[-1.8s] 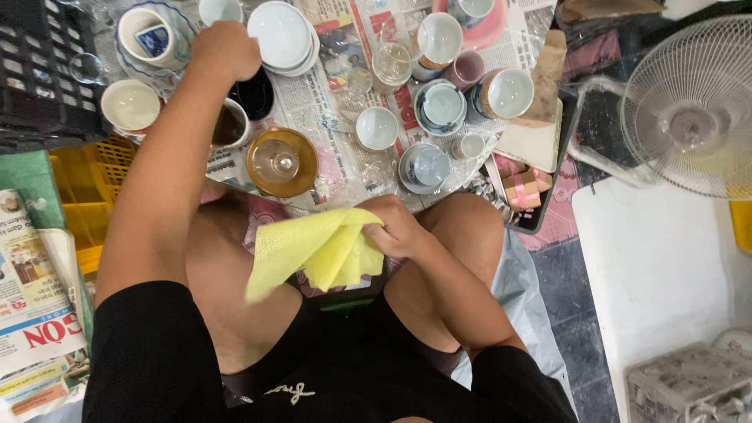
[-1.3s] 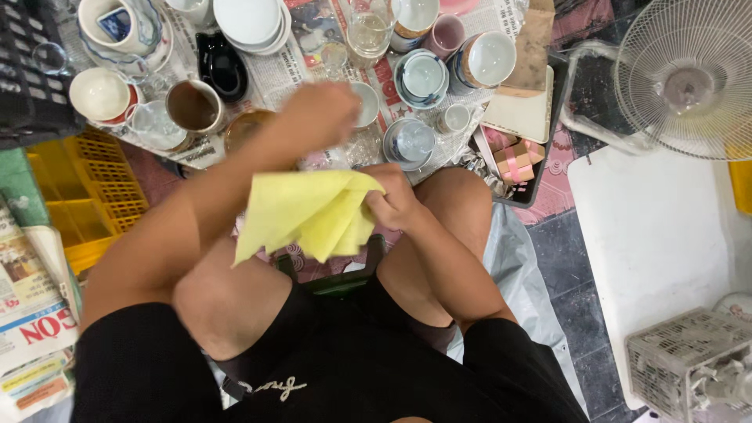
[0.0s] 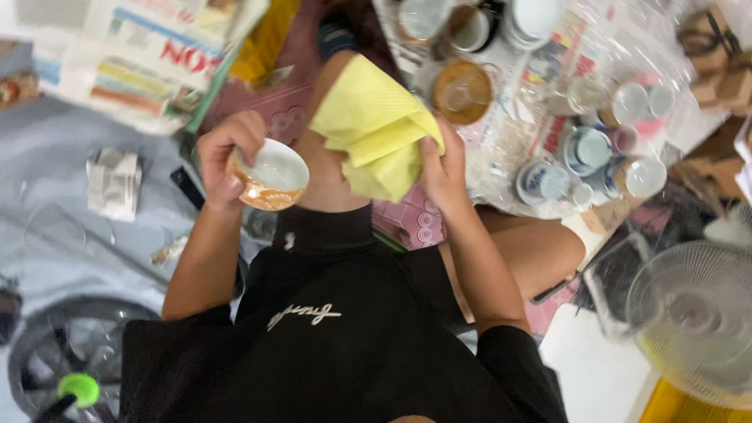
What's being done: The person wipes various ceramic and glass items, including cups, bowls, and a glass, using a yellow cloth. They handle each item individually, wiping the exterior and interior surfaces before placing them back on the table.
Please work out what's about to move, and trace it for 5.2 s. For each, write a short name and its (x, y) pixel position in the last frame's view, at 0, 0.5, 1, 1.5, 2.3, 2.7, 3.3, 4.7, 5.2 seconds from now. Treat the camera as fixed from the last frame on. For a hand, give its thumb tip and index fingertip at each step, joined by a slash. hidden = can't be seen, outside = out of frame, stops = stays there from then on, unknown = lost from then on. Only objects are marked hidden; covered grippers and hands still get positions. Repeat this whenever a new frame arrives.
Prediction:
yellow cloth: (376, 127) (211, 216) (364, 315) outside (529, 368) (524, 366) (532, 379) (544, 372) (533, 367)
small orange-patterned bowl with white inside: (271, 175) (190, 245) (344, 313) (478, 409) (527, 348) (545, 362) (503, 351) hidden (501, 320)
left hand: (239, 179)/(250, 161) (171, 234)/(206, 206) (329, 337)/(355, 273) (485, 415)/(485, 385) (538, 352)/(520, 345) (534, 377)/(549, 353) (528, 342)/(508, 351) (503, 332)/(498, 333) (524, 314)/(511, 333)
right hand: (424, 132)/(412, 120) (243, 274)/(212, 247) (350, 347)/(361, 328) outside (509, 373)/(523, 374) (505, 363)/(520, 363) (517, 407)/(531, 375) (506, 381)/(557, 370) (502, 374)/(548, 364)

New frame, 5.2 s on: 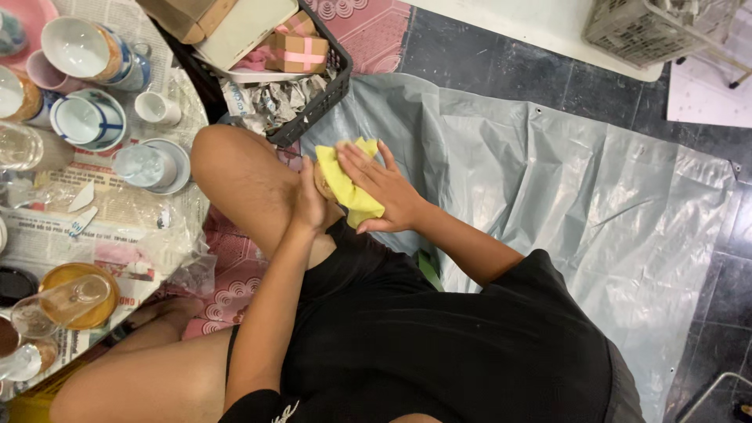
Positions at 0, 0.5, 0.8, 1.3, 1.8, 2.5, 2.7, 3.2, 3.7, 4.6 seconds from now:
yellow cloth: (347, 182) (324, 186) (303, 207) (203, 260) (123, 284) (101, 263) (116, 268) (133, 197) (74, 299) (106, 153)
small orange-patterned bowl with white inside: (323, 182) (313, 177) (305, 174) (209, 250) (80, 334) (83, 281) (72, 290) (122, 274) (85, 282) outside
left hand: (305, 160)/(344, 152) (342, 183)/(336, 154) (273, 179)/(318, 165) (176, 256)/(212, 215) (114, 341)/(74, 302) (82, 311)/(90, 256) (98, 300)/(74, 265) (105, 312)/(109, 262) (186, 262)/(184, 236) (47, 301)/outside
right hand: (353, 235)/(344, 154) (334, 256)/(321, 160) (328, 235)/(293, 202) (245, 280)/(211, 275) (168, 303)/(143, 300) (136, 277)/(120, 272) (135, 276)/(128, 270) (139, 169)/(122, 159) (147, 314)/(69, 291) (127, 137)/(115, 128)

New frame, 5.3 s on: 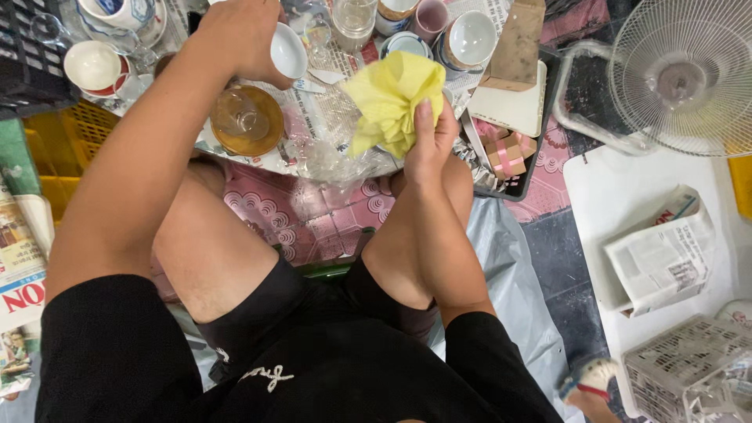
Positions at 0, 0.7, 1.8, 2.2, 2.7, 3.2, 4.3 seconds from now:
yellow cloth: (391, 101) (379, 108) (378, 88) (273, 155) (250, 180) (262, 188) (210, 236)
small orange-patterned bowl with white inside: (286, 53) (298, 64) (268, 57) (257, 55) stops
clear footed glass: (316, 35) (316, 35) (301, 62) (259, 179) (244, 193) (214, 191) (219, 200)
left hand: (283, 89)/(272, 25) (293, 93)/(278, 40) (305, 77)/(290, 42) (277, 180)/(269, 156) (248, 184)/(244, 168) (179, 167)/(199, 171) (217, 212)/(203, 184)
right hand: (425, 101)/(416, 86) (412, 110)/(402, 99) (426, 99)/(408, 80) (315, 156)/(292, 136) (278, 182)/(280, 155) (300, 176)/(293, 166) (249, 219)/(225, 182)

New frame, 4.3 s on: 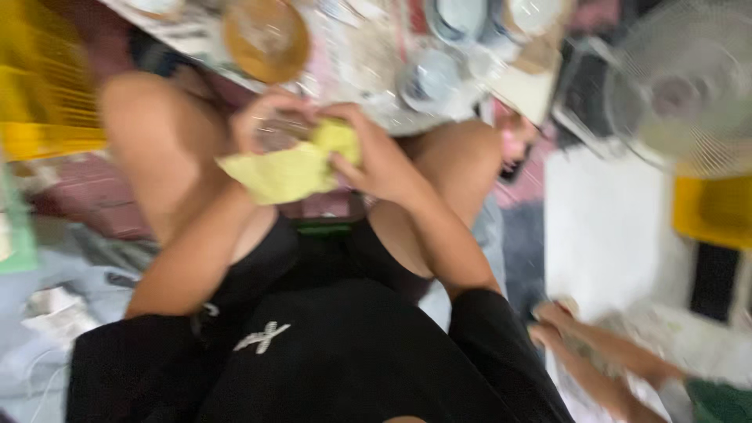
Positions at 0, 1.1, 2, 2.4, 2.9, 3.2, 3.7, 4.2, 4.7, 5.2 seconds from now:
yellow cloth: (294, 166) (388, 172) (389, 84) (448, 34) (356, 98) (338, 108) (407, 159) (310, 142) (330, 134) (365, 97)
clear footed glass: (282, 129) (358, 131) (343, 127) (341, 135) (320, 123) (313, 100) (391, 113) (289, 134) (309, 121) (332, 106)
left hand: (313, 140)/(306, 106) (354, 137)/(357, 136) (362, 134)/(350, 98) (332, 105)/(347, 96) (340, 92)/(345, 83) (334, 98)/(328, 67) (409, 137)/(402, 107) (283, 105)/(295, 103) (335, 122)/(339, 105) (356, 112)/(342, 88)
right hand: (335, 157)/(326, 110) (404, 138)/(407, 121) (421, 92)/(414, 86) (468, 69)/(454, 49) (394, 115)/(392, 99) (345, 128)/(364, 86) (419, 153)/(405, 135) (345, 154)/(326, 114) (361, 135)/(356, 96) (394, 104)/(390, 89)

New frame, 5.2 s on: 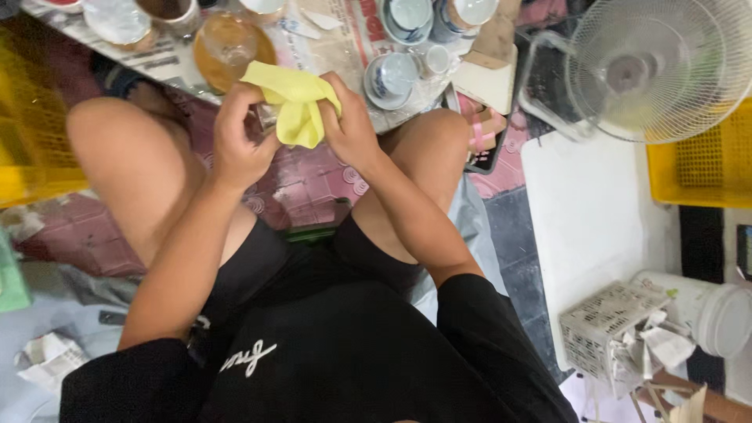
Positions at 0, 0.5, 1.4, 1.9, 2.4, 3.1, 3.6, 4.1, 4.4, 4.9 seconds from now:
yellow cloth: (295, 101) (281, 129) (302, 122) (301, 144) (305, 132) (296, 157) (320, 145) (340, 95) (324, 82) (307, 116)
clear footed glass: (266, 116) (264, 123) (262, 133) (257, 139) (251, 144) (283, 148) (296, 122) (311, 92) (288, 89) (257, 104)
left hand: (288, 117)/(269, 96) (260, 116)/(277, 108) (231, 100)/(272, 114) (273, 130)/(283, 145) (281, 154)/(268, 120) (305, 155)/(289, 126) (298, 110)/(290, 122) (315, 109)/(297, 74) (302, 105)/(283, 53) (276, 113)/(262, 92)
right hand: (326, 104)/(318, 90) (302, 112)/(301, 101) (331, 111)/(326, 103) (322, 138)/(324, 125) (321, 121)/(326, 106) (302, 172)/(288, 135) (327, 145)/(332, 110) (370, 82)/(352, 58) (360, 72)/(341, 44) (329, 116)/(332, 81)

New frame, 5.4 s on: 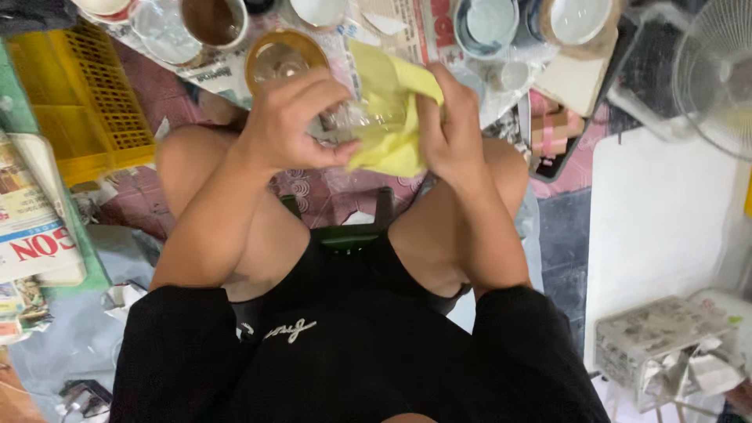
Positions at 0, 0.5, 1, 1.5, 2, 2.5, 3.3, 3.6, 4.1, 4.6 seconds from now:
yellow cloth: (390, 108) (368, 143) (377, 130) (369, 142) (379, 111) (324, 198) (350, 142) (361, 152) (374, 145) (388, 141)
clear footed glass: (356, 120) (348, 151) (347, 134) (327, 129) (352, 119) (319, 160) (322, 156) (318, 152) (324, 140) (364, 114)
left hand: (356, 141)/(344, 100) (343, 165)/(325, 134) (349, 148)/(328, 125) (340, 135)/(344, 128) (346, 140)/(342, 99) (333, 175)/(322, 141) (348, 173)/(334, 132) (359, 162)/(344, 122) (353, 153)/(358, 131) (365, 146)/(359, 97)
right hand: (427, 92)/(418, 88) (394, 121)/(385, 120) (409, 112)/(405, 114) (401, 122)/(394, 120) (411, 98)/(403, 91) (346, 176)/(327, 135) (353, 155)/(351, 116) (376, 157)/(384, 126) (414, 146)/(411, 127) (438, 78)/(426, 93)

